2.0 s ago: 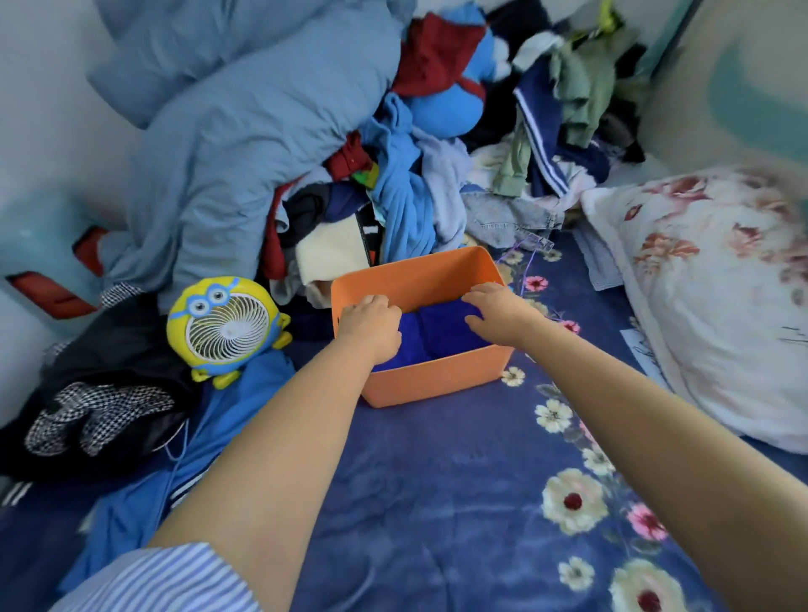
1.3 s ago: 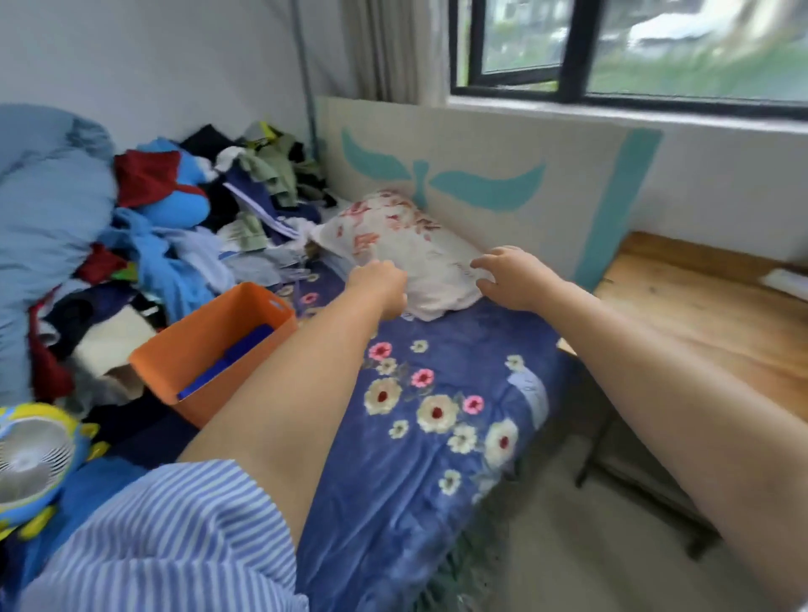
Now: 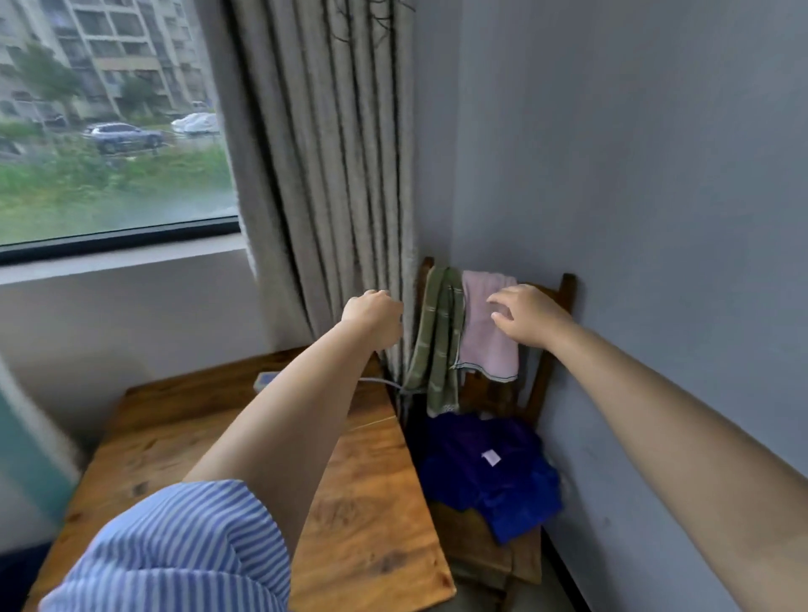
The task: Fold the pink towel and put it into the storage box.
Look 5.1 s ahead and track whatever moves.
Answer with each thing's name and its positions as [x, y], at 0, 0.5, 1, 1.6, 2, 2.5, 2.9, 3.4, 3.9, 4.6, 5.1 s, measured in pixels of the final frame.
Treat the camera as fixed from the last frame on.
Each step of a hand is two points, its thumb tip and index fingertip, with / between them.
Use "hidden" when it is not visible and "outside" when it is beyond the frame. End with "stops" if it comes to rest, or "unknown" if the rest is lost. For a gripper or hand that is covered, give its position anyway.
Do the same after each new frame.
pink towel: [486, 326] [486, 326] [491, 318] [500, 313] [509, 265] [416, 345] [272, 463] [202, 425] [241, 487] [217, 488] [159, 559]
left hand: [395, 317]/[395, 311] [454, 295]/[449, 298] [469, 280]/[463, 279] [474, 267]/[475, 272] [468, 240]/[474, 237] [351, 294]/[350, 297] [207, 372]/[214, 378] [118, 387]/[119, 391] [184, 528]/[187, 538] [103, 514]/[118, 514] [17, 606]/[31, 610]
right hand: [496, 312]/[487, 299] [521, 286]/[525, 296] [503, 275]/[510, 289] [524, 273]/[517, 280] [527, 220]/[523, 220] [431, 267]/[426, 266] [303, 351]/[301, 350] [206, 359]/[207, 361] [247, 495]/[248, 497] [219, 479]/[218, 482] [187, 519]/[187, 512]

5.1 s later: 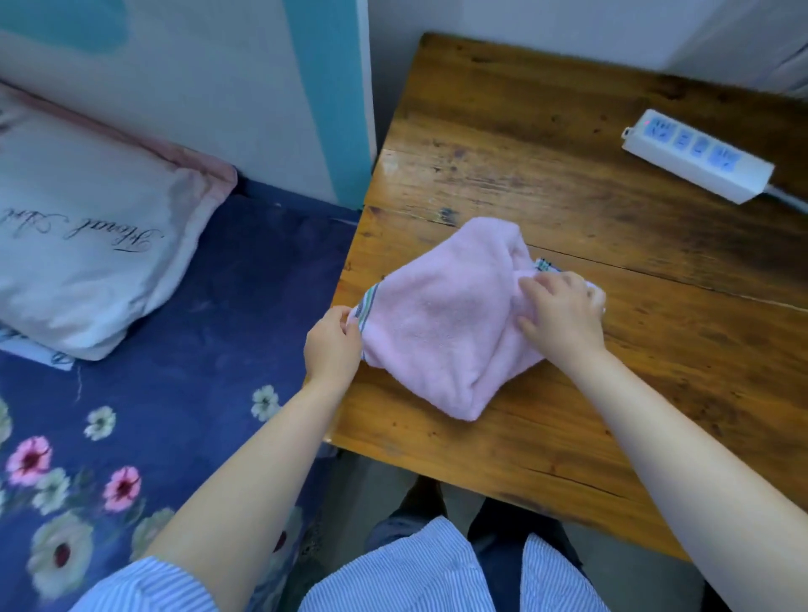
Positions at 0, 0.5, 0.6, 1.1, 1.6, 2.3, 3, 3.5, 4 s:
pink towel: [454, 315] [545, 371] [543, 385] [530, 366] [477, 295] [443, 293] [489, 294] stops
left hand: [350, 313]/[358, 320] [447, 298]/[441, 310] [457, 312]/[450, 316] [431, 280]/[436, 289] [377, 283]/[375, 302] [370, 304]/[378, 313] [354, 308]/[364, 323] [392, 329]/[396, 341] [385, 329]/[392, 337]
right hand: [534, 320]/[530, 307] [666, 439]/[666, 462] [658, 436]/[667, 462] [607, 264]/[623, 273] [518, 243]/[517, 264] [466, 342]/[457, 353] [646, 260]/[641, 274] [604, 367]/[606, 392] [574, 315]/[567, 325]

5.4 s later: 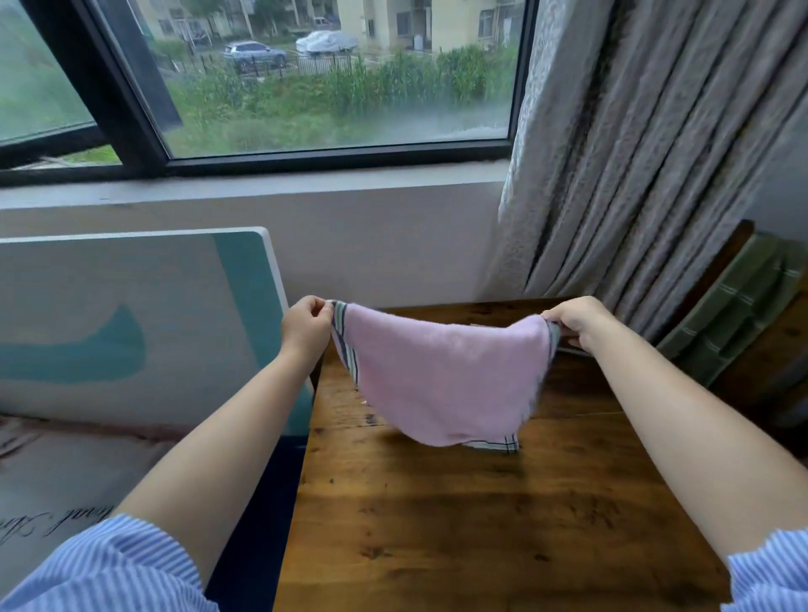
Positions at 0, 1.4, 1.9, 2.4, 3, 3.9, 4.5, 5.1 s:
pink towel: [446, 376] [445, 482] [445, 497] [452, 499] [453, 498] [444, 492] stops
left hand: [325, 302]/[330, 309] [339, 581]/[331, 574] [356, 506]/[350, 511] [399, 394]/[401, 397] [422, 414]/[412, 422] [363, 442]/[357, 441] [359, 417]/[358, 419] [351, 411]/[347, 408]
right hand: [540, 324]/[540, 325] [564, 579]/[576, 578] [528, 483]/[539, 492] [505, 397]/[495, 391] [520, 412]/[514, 417] [476, 399]/[472, 403] [488, 392]/[486, 395] [493, 387]/[491, 390]

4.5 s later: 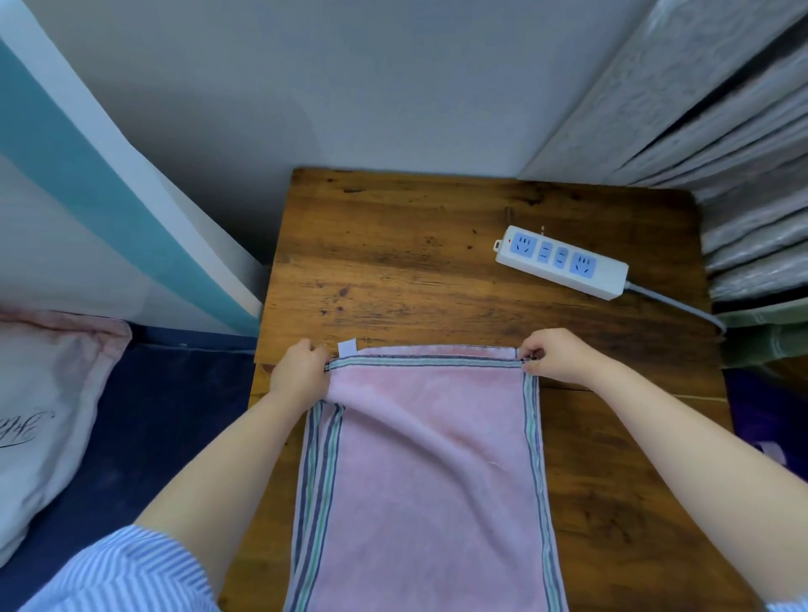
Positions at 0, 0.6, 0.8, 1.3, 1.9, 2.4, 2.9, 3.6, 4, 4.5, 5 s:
pink towel: [429, 480] [429, 495] [422, 482] [487, 305] [517, 436] [523, 288] [487, 436] [443, 344] [417, 431] [421, 456] [422, 462]
left hand: [325, 364]/[325, 360] [310, 369]/[301, 373] [286, 355]/[282, 352] [164, 122]/[204, 84] [157, 152]/[189, 125] [220, 200]/[236, 176] [257, 261]/[266, 279] [221, 379]/[238, 377] [275, 540]/[282, 535] [272, 576]/[296, 555] [327, 429]/[335, 410]
right hand: [518, 363]/[513, 361] [530, 365]/[524, 363] [543, 357]/[548, 365] outside outside outside outside/[766, 261] [661, 402]/[642, 384] [558, 550]/[543, 532] [545, 600]/[532, 574] [543, 400]/[539, 404]

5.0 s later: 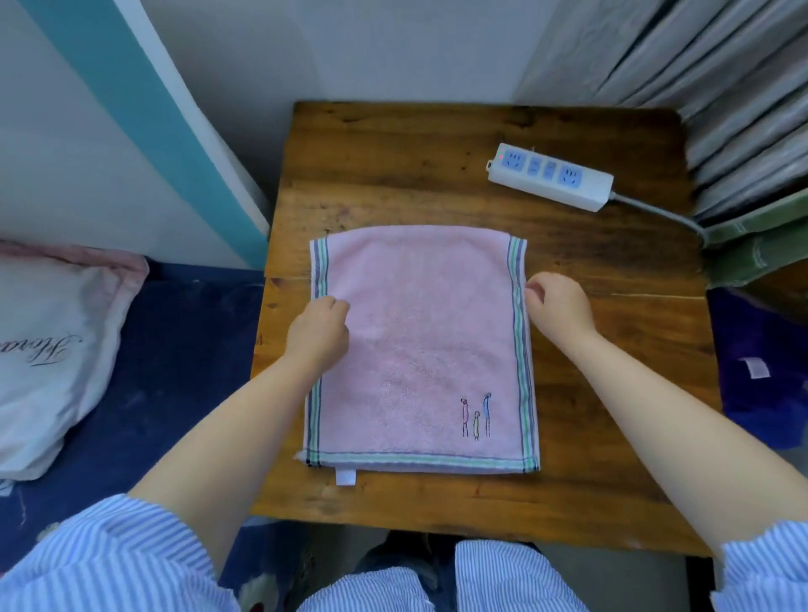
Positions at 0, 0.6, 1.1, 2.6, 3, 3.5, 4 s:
left hand: [333, 317]/[340, 306] [353, 251]/[331, 228] [330, 245]/[333, 243] [283, 413]/[296, 406] [275, 426]/[300, 414] [365, 332]/[371, 308] [385, 309]/[367, 282]
right hand: [529, 284]/[526, 292] [527, 228]/[525, 227] [519, 241]/[510, 219] [563, 389]/[554, 386] [559, 413]/[549, 404] [472, 344]/[466, 335] [444, 311]/[450, 284]

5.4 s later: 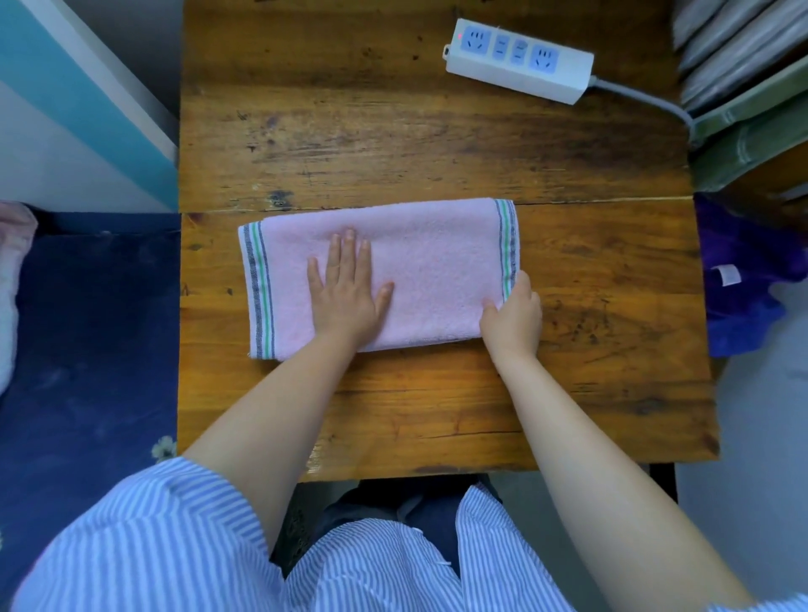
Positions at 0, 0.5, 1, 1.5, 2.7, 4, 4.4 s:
pink towel: [385, 276] [367, 275] [319, 272] [323, 269] [327, 285] [314, 279] [319, 274]
left hand: [385, 276]/[356, 232] [326, 287]/[305, 244] [206, 357]/[194, 332] [267, 308]/[253, 298] [258, 319]/[272, 272] [305, 376]/[297, 332] [266, 391]/[281, 339]
right hand: [492, 298]/[518, 272] [449, 263]/[454, 222] [284, 343]/[266, 296] [342, 345]/[316, 285] [315, 199]/[329, 189] [359, 354]/[343, 337] [358, 339]/[341, 332]

